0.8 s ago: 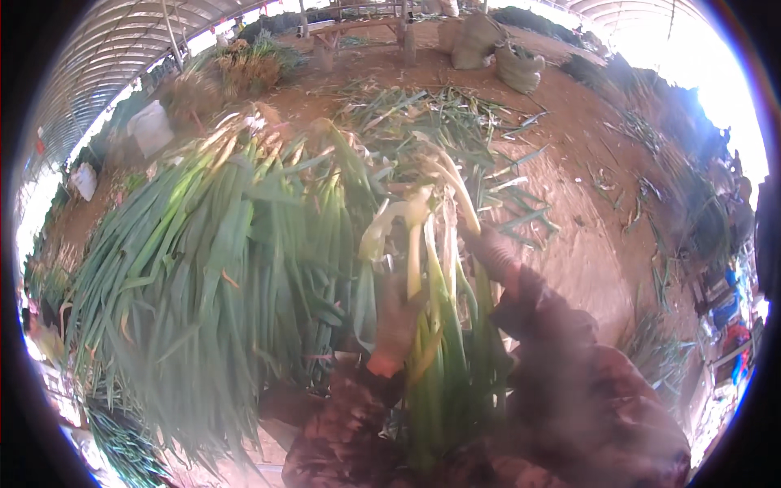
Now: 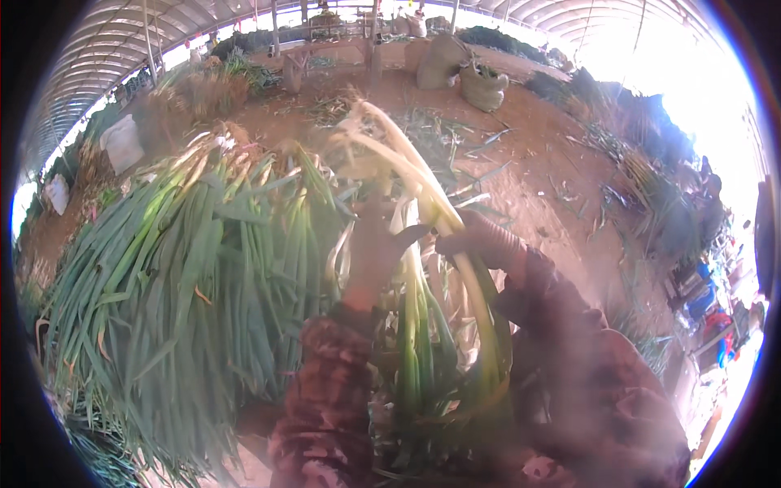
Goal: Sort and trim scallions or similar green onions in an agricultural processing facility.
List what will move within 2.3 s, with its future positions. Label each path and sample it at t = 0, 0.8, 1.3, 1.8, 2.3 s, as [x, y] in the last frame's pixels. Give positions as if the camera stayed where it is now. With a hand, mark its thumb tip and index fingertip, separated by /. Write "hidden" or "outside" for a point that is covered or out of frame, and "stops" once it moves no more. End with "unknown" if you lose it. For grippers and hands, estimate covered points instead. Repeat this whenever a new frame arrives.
bunch of scallions with pale stalks: [464, 250] [448, 220] [517, 174] [496, 249] [538, 259]
single scallion with loose outer skin: [412, 299] [340, 288] [288, 288] [321, 325] [350, 355]
left hand: [421, 225]/[384, 192] [338, 186]/[324, 180] [228, 185]/[236, 188] [386, 261]/[387, 259] [335, 276]/[334, 274]
right hand: [440, 248]/[430, 227] [433, 242]/[421, 221] [496, 197]/[484, 173] [494, 273]/[472, 245] [535, 282]/[516, 240]

